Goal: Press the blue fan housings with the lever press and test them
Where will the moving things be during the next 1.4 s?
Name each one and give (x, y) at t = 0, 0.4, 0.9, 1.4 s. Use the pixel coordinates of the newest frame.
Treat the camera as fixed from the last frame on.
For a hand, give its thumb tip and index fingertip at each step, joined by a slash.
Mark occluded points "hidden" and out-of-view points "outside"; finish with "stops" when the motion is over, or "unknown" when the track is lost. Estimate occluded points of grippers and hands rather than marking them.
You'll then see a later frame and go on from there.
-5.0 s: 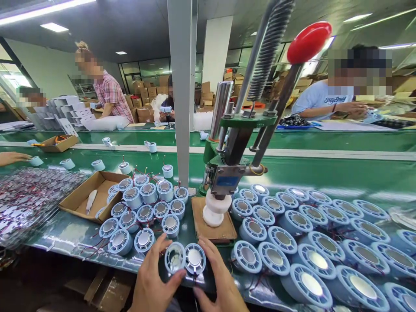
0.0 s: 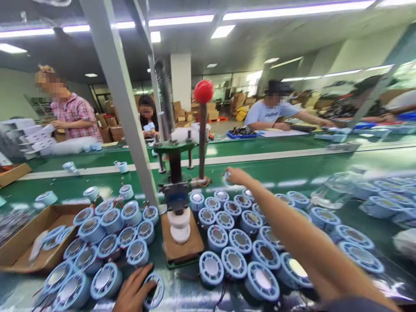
blue fan housing: (228, 177) outside (172, 299) (162, 295)
blue slotted ring cover: (153, 290) (156, 289) (149, 283) (166, 292)
left hand: (141, 290)/(157, 283) (156, 302)/(159, 269) (152, 293)/(148, 265) outside/(167, 259)
right hand: (224, 176)/(226, 172) outside (179, 311)/(173, 280) (177, 306)/(172, 265)

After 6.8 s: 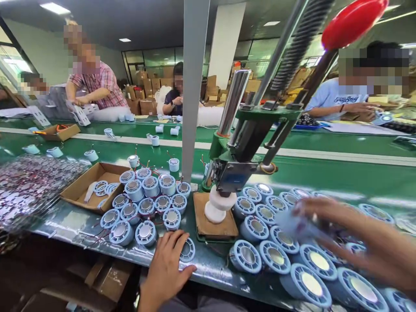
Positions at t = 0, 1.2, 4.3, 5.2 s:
blue fan housing: hidden (198, 256) (215, 213) outside
blue slotted ring cover: (186, 250) (198, 253) (215, 209) outside
left hand: (191, 263)/(189, 234) (192, 266)/(199, 232) (105, 172)/(112, 170) unknown

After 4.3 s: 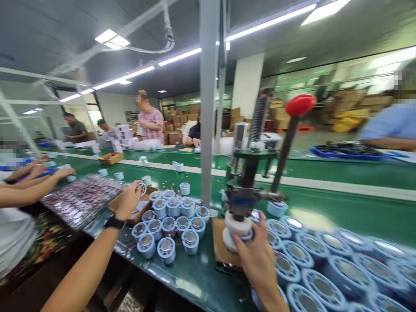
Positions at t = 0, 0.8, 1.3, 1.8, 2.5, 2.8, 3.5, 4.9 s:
blue fan housing: (277, 208) (277, 208) (277, 208) (305, 197) (233, 300) (227, 294) (221, 283) (239, 236)
blue slotted ring cover: (140, 188) hidden hidden (209, 278) (207, 275) (218, 284) (221, 284) (238, 233)

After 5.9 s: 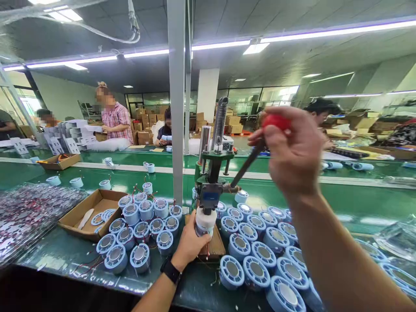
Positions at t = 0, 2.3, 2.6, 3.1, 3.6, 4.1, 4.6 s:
press lever with red knob: (252, 156) (241, 144) (241, 144) (241, 144) (241, 144) (241, 144) (239, 147)
blue fan housing: (241, 196) hidden (225, 307) (192, 278) (187, 278) (186, 279) (191, 228)
blue slotted ring cover: hidden (178, 274) (177, 275) (174, 273) (187, 272) (186, 273) (191, 225)
left hand: (208, 237)/(201, 210) (172, 282)/(181, 264) (180, 284)/(180, 260) (172, 285)/(172, 256) (182, 287)/(190, 252) (185, 286)/(183, 254) (197, 239)/(194, 220)

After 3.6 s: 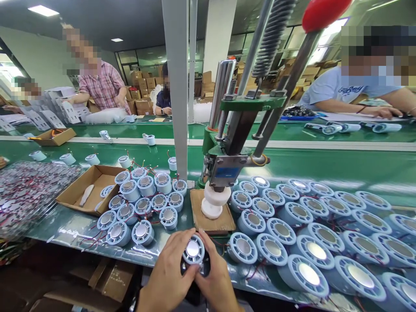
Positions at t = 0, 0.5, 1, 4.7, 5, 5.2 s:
press lever with red knob: (287, 84) (287, 84) (274, 96) (286, 88) stops
blue fan housing: (193, 251) (192, 251) (198, 207) hidden hidden hidden
blue fan housing: (201, 167) (201, 167) (201, 167) (297, 241) (207, 275) (207, 260)
blue slotted ring cover: (193, 249) (192, 249) (197, 204) hidden hidden hidden
left hand: (188, 263)/(196, 231) (191, 262)/(188, 231) (204, 218)/(200, 197) (185, 251)/(190, 236) (180, 260)/(190, 233) (178, 262)/(189, 236)
right hand: (198, 262)/(196, 233) (200, 266)/(190, 235) outside (303, 244)/(284, 210) (232, 301)/(192, 282) (220, 282)/(198, 264)

